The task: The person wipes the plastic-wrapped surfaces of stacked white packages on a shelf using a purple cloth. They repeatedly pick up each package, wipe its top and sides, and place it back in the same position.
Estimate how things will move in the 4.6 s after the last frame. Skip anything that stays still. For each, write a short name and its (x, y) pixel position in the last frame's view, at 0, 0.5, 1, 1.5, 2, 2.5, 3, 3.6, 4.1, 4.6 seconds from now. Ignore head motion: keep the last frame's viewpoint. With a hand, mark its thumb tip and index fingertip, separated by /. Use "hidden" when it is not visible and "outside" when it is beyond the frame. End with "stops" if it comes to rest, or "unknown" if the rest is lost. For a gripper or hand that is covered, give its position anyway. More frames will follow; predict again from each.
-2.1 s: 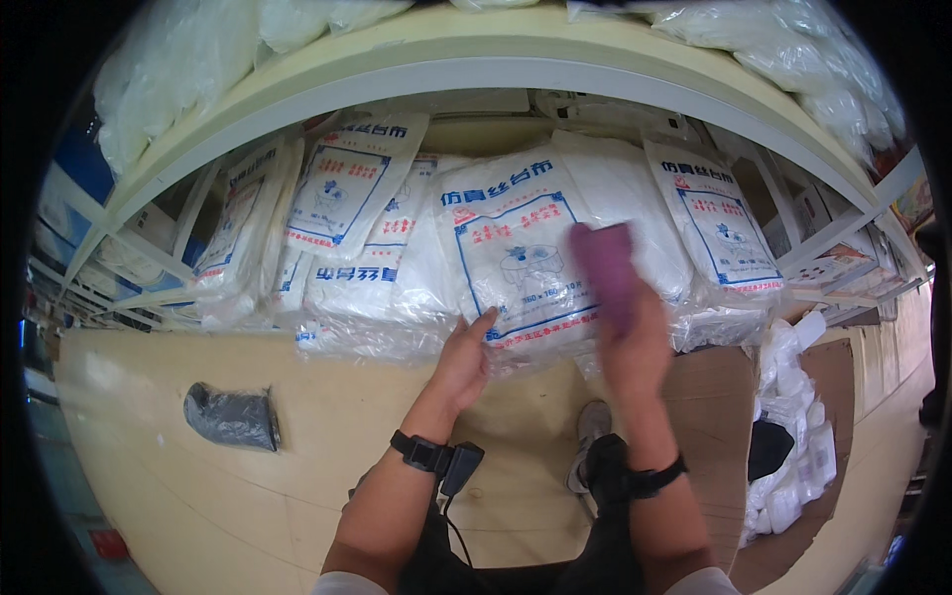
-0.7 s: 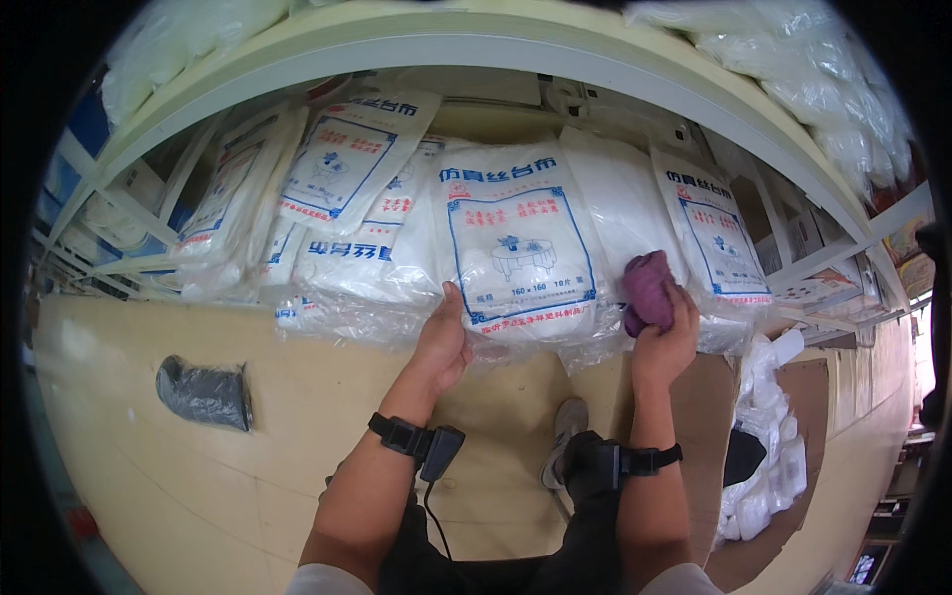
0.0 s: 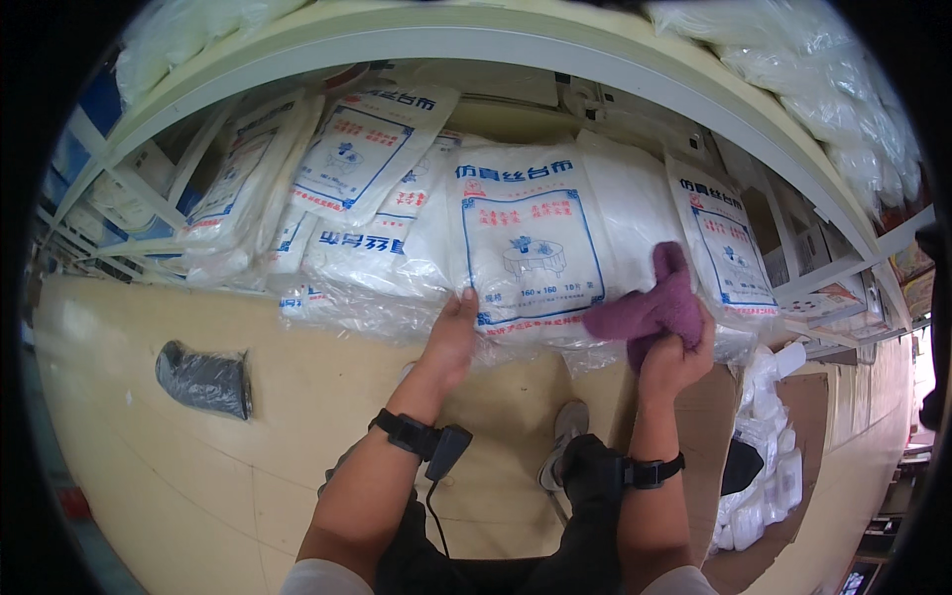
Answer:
purple cloth: (654, 308) (604, 285) (531, 308) (629, 263) (628, 269) (536, 301) (546, 282) (539, 276) (631, 253) (661, 271)
plastic-wrapped white tablecloth package: (527, 247) (540, 266) (541, 270) (538, 289) (554, 315) (561, 328) (553, 331) (543, 339) (538, 342) (547, 329)
left hand: (471, 291)/(481, 290) (512, 334)/(519, 328) (512, 321)/(510, 314) (497, 310)/(496, 309) (531, 354)/(524, 331) (514, 328)/(509, 312) (508, 318)/(506, 317) (504, 326)/(499, 329) (497, 317)/(497, 313) (499, 304)/(500, 296)
right hand: (669, 324)/(675, 297) (628, 310)/(616, 278) (542, 321)/(515, 293) (637, 302)/(642, 262) (636, 300)/(629, 262) (549, 314)/(523, 280) (559, 300)/(542, 263) (547, 292)/(527, 259) (642, 293)/(641, 250) (671, 310)/(679, 264)

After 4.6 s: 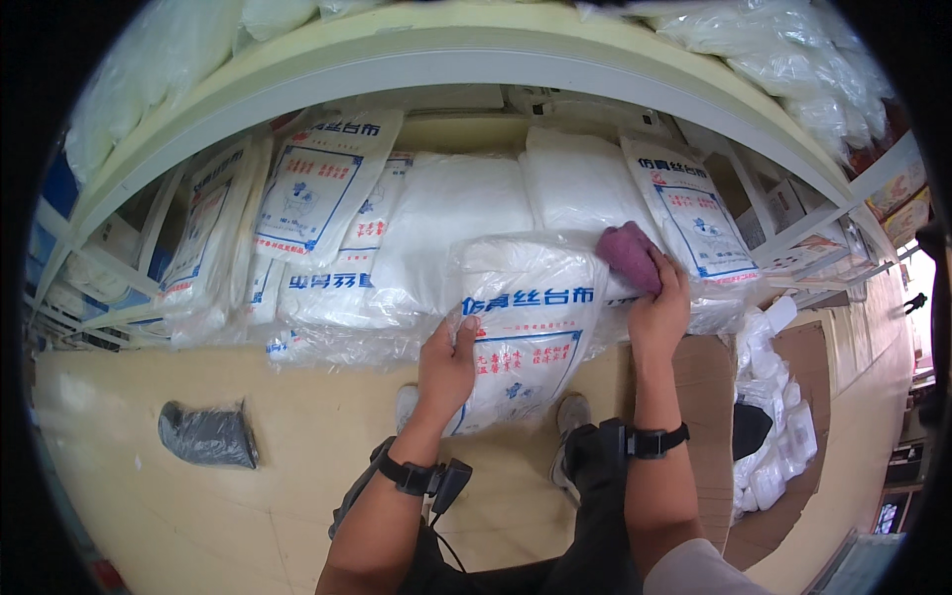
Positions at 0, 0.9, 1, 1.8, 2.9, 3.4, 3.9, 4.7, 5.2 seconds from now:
purple cloth: (629, 256) (621, 288) (626, 284) (610, 252) (644, 250) (579, 266) (538, 304) (629, 275) (615, 376)
plastic-wrapped white tablecloth package: (524, 335) (512, 329) (512, 327) (513, 333) (492, 292) (488, 280) (467, 259) (483, 268) (490, 368)
left hand: (471, 319)/(471, 310) (467, 323)/(463, 315) (472, 327)/(465, 320) (488, 346)/(486, 344) (462, 305)/(460, 295) (464, 311)/(465, 302) (445, 304)/(452, 298) (476, 330)/(487, 316) (475, 432)/(491, 394)
right hand: (646, 293)/(646, 246) (599, 283)/(608, 262) (607, 279)/(617, 264) (628, 286)/(629, 235) (661, 291)/(669, 237) (595, 288)/(574, 249) (560, 332)/(531, 299) (650, 305)/(648, 255) (602, 427)/(621, 370)

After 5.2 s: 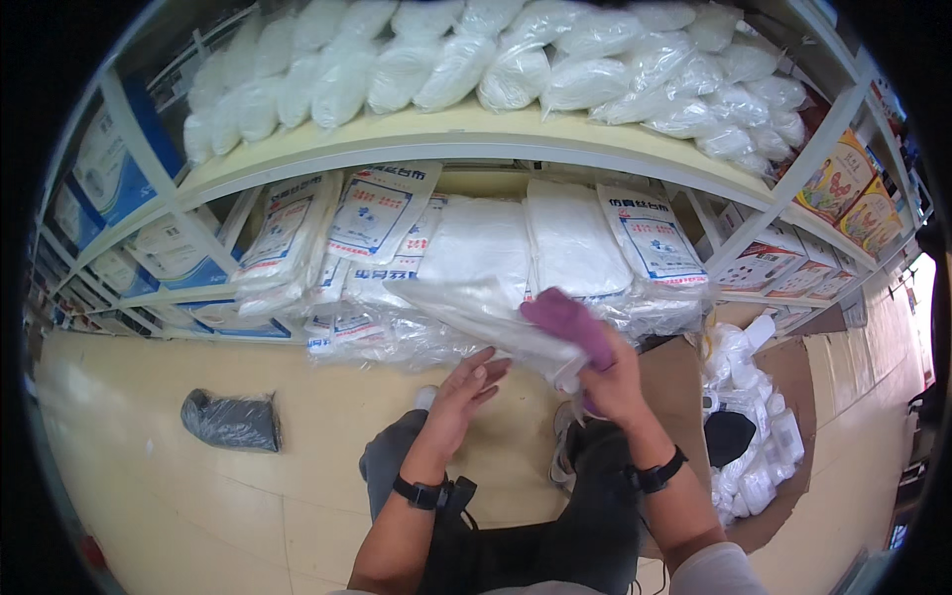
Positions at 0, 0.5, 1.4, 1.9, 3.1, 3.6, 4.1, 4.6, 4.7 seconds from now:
purple cloth: (573, 327) (663, 435) (632, 435) (648, 355) (620, 318) (592, 307) (602, 299) (666, 323) (671, 331)
plastic-wrapped white tablecloth package: (491, 320) (535, 382) (549, 439) (515, 383) hidden hidden hidden hidden hidden
left hand: (479, 366)/(492, 353) (479, 392)/(480, 365) (512, 451)/(510, 418) (492, 378)/(488, 357) (353, 330)/(346, 329) (359, 353)/(364, 350) (346, 321)/(340, 318) (552, 297)/(553, 290) (595, 287)/(594, 287)
right hand: (567, 367)/(576, 322) (657, 414)/(661, 381) (612, 421)/(616, 408) (657, 344)/(663, 331) (627, 313)/(634, 303) (592, 308)/(599, 293) (607, 294)/(615, 284) (676, 316)/(690, 314) (679, 323)/(693, 322)

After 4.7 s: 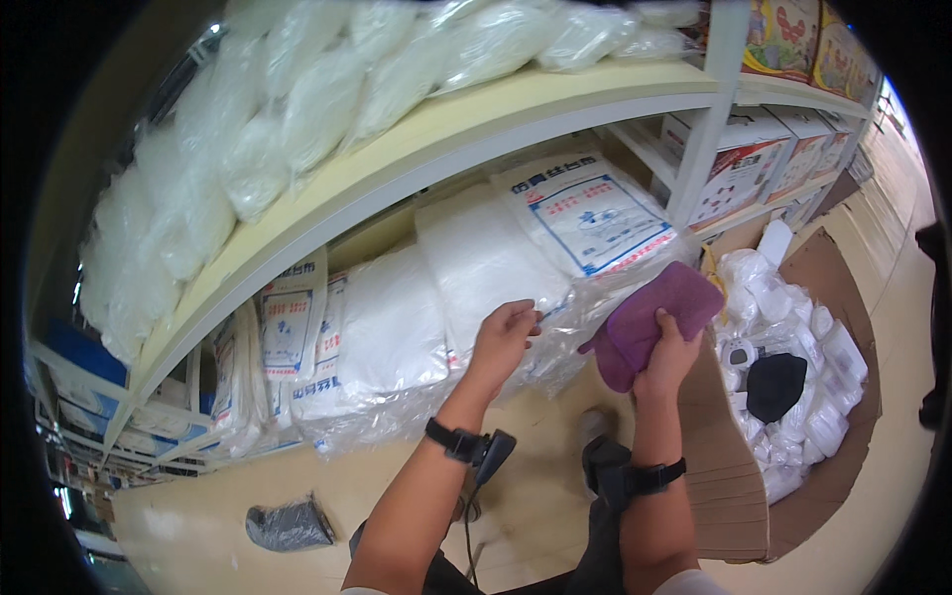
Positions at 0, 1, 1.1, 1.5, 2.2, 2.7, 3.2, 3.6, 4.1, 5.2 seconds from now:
purple cloth: (654, 321) (636, 323) (627, 319) (546, 342) (484, 392) (509, 366) (603, 316) (548, 355) (563, 366) (627, 310)
plastic-wrapped white tablecloth package: (488, 265) (501, 296) (482, 307) (486, 305) (492, 297) (495, 292) (475, 301) (477, 296) (474, 298) (487, 311)
left hand: (531, 311)/(536, 307) (460, 370)/(469, 369) (449, 388)/(458, 384) (484, 405)/(481, 376) (452, 384)/(470, 377) (458, 375)/(479, 371) (436, 372)/(448, 370) (466, 381)/(456, 367) (447, 371)/(450, 368) (470, 389)/(470, 386)
right hand: (660, 309)/(682, 295) (629, 321)/(644, 302) (621, 318)/(638, 300) (536, 358)/(554, 333) (484, 386)/(502, 346) (504, 368)/(516, 349) (602, 312)/(622, 293) (561, 356)/(567, 331) (569, 372)/(561, 348) (636, 284)/(662, 282)

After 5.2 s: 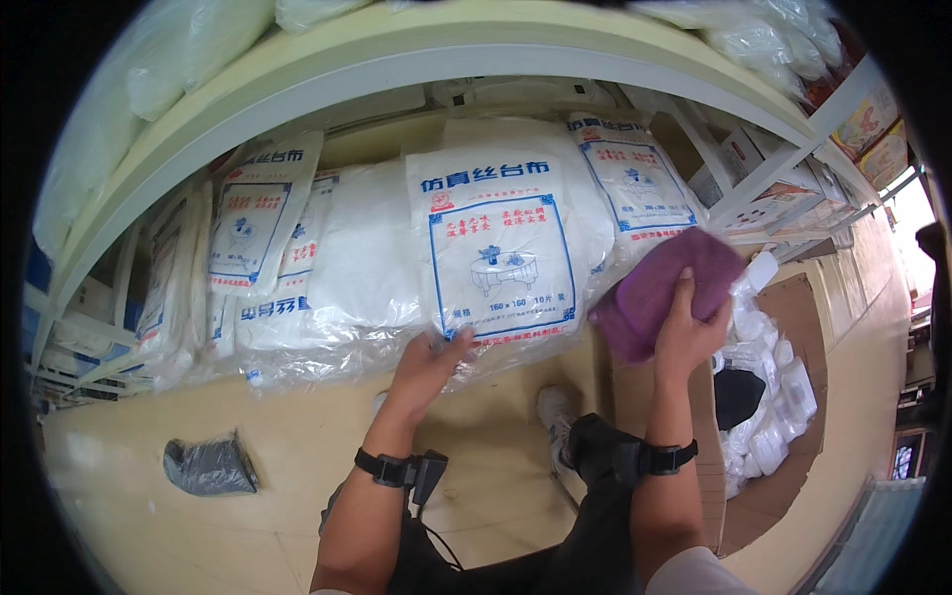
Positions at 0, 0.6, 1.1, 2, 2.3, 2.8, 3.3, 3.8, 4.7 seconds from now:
purple cloth: (666, 292) (542, 271) (496, 313) (564, 259) (491, 312) (474, 313) (497, 287) (589, 254) (670, 275)
plastic-wrapped white tablecloth package: (498, 253) (501, 260) (489, 269) (492, 310) (500, 319) (508, 322) (503, 337) (485, 347) (527, 309)
left hand: (471, 338)/(465, 334) (474, 342)/(475, 339) (467, 345)/(470, 340) (456, 344)/(453, 338) (451, 336)/(447, 325) (462, 346)/(449, 325) (462, 354)/(448, 352) (435, 340)/(439, 330) (431, 316)/(436, 296)
right hand: (687, 270)/(704, 276) (568, 305)/(568, 258) (488, 335)/(457, 310) (572, 291)/(568, 246) (483, 334)/(452, 310) (464, 344)/(429, 316) (493, 311)/(459, 274) (600, 281)/(602, 238) (586, 303)/(602, 250)

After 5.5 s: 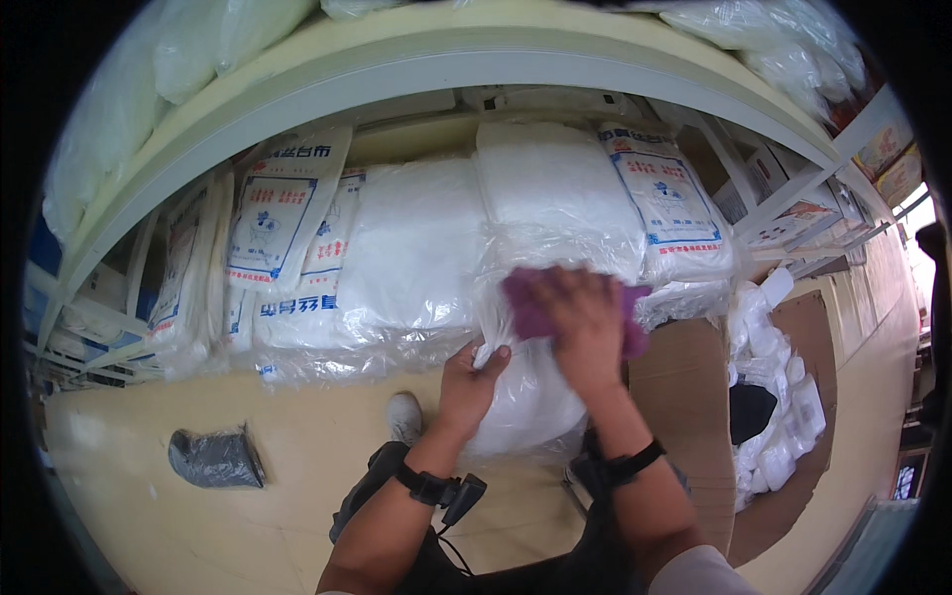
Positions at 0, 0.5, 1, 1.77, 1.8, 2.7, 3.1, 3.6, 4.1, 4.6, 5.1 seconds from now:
purple cloth: (565, 305) (585, 284) (598, 279) (556, 286) (587, 280) (582, 274) (513, 305) (523, 322) (511, 339) (556, 328) (640, 293)
plastic-wrapped white tablecloth package: (538, 345) (546, 345) (549, 342) (510, 312) (513, 311) (535, 281) (530, 262) (529, 255) (507, 250) (502, 257) (520, 310)
left hand: (505, 350)/(502, 343) (506, 358)/(497, 345) (511, 360)/(500, 349) (448, 314)/(446, 308) (444, 316)/(440, 309) (505, 363)/(502, 365) (471, 332)/(477, 317) (462, 319)/(473, 312) (430, 312)/(477, 303) (444, 312)/(449, 305) (465, 368)/(468, 359)
right hand: (567, 316)/(542, 280) (567, 294)/(550, 260) (591, 295)/(571, 257) (556, 306)/(531, 265) (575, 295)/(553, 250) (573, 296)/(561, 248) (515, 339)/(483, 311) (522, 354)/(487, 328) (501, 377)/(460, 359) (559, 352)/(539, 323) (642, 296)/(643, 284)

